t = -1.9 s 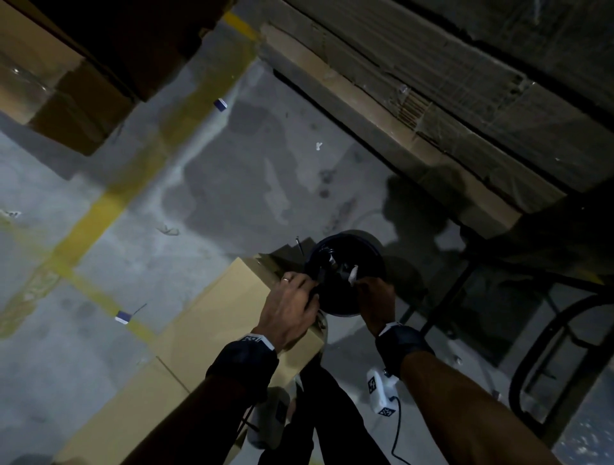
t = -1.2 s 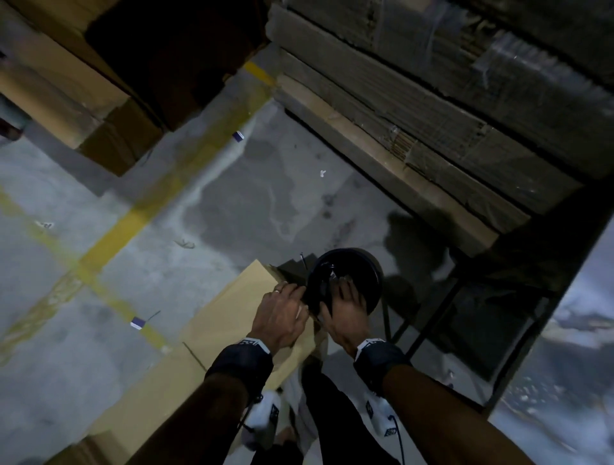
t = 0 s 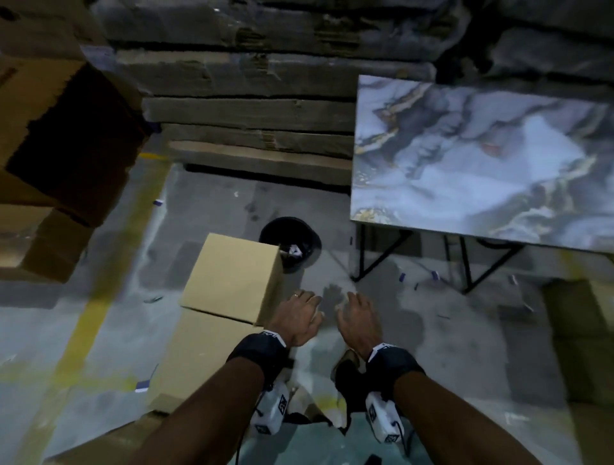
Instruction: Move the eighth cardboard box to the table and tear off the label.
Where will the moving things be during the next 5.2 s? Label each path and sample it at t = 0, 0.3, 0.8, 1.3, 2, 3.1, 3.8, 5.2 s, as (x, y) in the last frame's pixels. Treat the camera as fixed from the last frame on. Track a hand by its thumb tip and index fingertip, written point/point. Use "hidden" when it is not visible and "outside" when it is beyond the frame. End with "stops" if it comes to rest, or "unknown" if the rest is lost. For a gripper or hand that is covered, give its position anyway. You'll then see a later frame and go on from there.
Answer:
left hand: (323, 312)/(319, 298) (391, 325)/(380, 311) (524, 338)/(501, 322) outside outside outside outside outside
right hand: (338, 309)/(351, 296) (402, 331)/(416, 322) (517, 346)/(529, 347) outside outside outside outside outside

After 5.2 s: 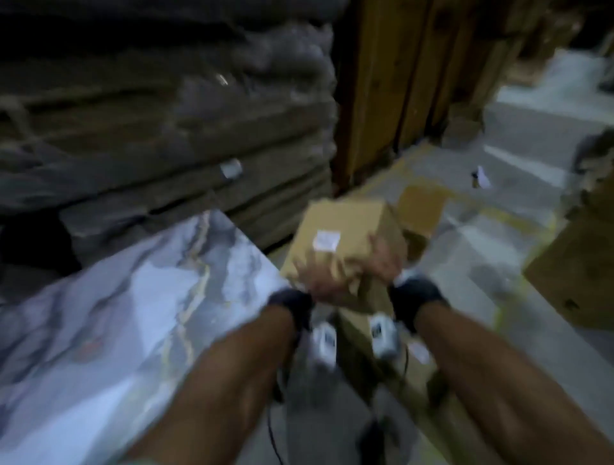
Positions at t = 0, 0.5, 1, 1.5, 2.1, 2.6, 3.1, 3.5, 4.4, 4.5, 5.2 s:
small plain cardboard box: (343, 244) (279, 258) (279, 258) (279, 258) (279, 258) (279, 258) (261, 242) (279, 221) (298, 226) (299, 226) (310, 225)
left hand: (354, 272)/(330, 250) (319, 295)/(316, 277) (340, 269)/(333, 259) (337, 265)/(325, 262) (294, 265)/(285, 265) (270, 285)/(259, 291) (270, 292)/(260, 291) (282, 271)/(267, 268) (297, 270)/(277, 268) (296, 271)/(276, 268) (327, 266)/(320, 263)
right hand: (342, 271)/(362, 252) (352, 286)/(364, 284) (364, 270)/(372, 276) (360, 260)/(365, 260) (313, 257)/(312, 262) (279, 282)/(278, 279) (285, 295)/(271, 288) (315, 296)/(312, 285) (316, 286)/(314, 272) (317, 286)/(314, 272) (321, 252)/(327, 245)

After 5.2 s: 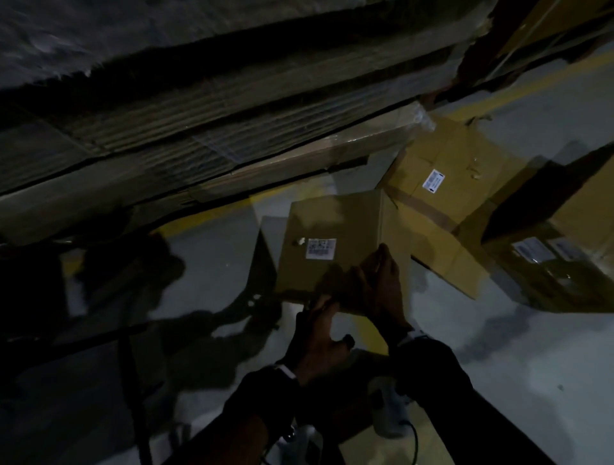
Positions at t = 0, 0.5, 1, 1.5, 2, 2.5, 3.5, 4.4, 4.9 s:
small plain cardboard box: (341, 251) (356, 262) (374, 281) (464, 276) hidden hidden hidden hidden hidden
left hand: (353, 333)/(341, 294) (330, 286)/(315, 253) (348, 317)/(316, 263) (505, 464)/(378, 286) unknown
right hand: (355, 266)/(380, 246) (397, 293)/(420, 264) (427, 339)/(455, 304) outside unknown

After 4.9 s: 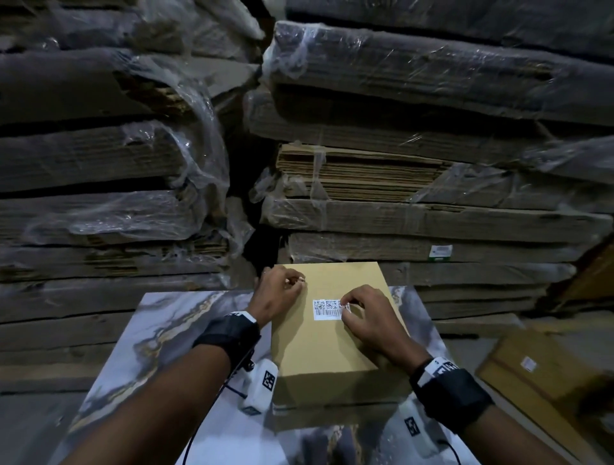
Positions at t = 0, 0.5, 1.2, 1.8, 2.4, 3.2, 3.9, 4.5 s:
left hand: (305, 283)/(305, 283) (307, 282)/(311, 255) (308, 296)/(313, 260) (315, 299)/(317, 262) (300, 300)/(316, 277) stops
right hand: (342, 310)/(341, 309) (344, 312)/(342, 308) (343, 312)/(342, 307) (342, 312)/(350, 295) (338, 312)/(340, 306) (321, 308)/(314, 304) (314, 299)/(315, 297) (322, 301)/(305, 280)

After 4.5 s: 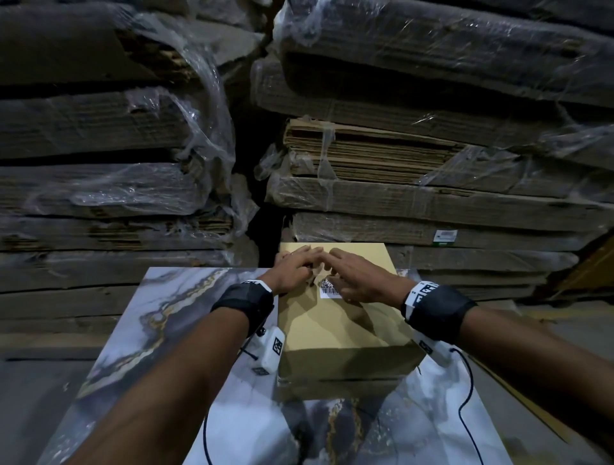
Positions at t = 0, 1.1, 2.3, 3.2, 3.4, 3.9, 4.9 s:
white barcode label: (330, 290) (331, 293) (334, 298) (340, 292) (342, 292) (328, 286) (343, 288)
right hand: (329, 279)/(313, 258) (322, 282)/(319, 280) (325, 288)/(328, 290) (322, 285)/(331, 284) (319, 283)/(331, 286) (320, 293)/(334, 297) (330, 283)/(339, 281)

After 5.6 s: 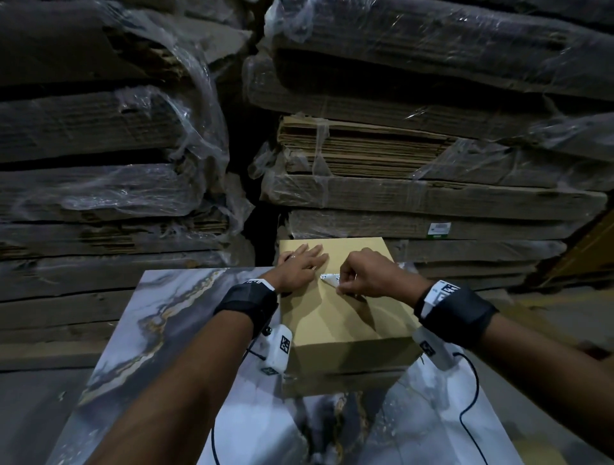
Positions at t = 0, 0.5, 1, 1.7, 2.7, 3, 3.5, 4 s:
right hand: (337, 290)/(344, 287) (343, 280)/(348, 280) (345, 282)/(350, 281) (353, 281)/(358, 281) (356, 283)/(361, 281) (356, 278)/(361, 261) (344, 274)/(345, 243) (361, 253)/(368, 252)

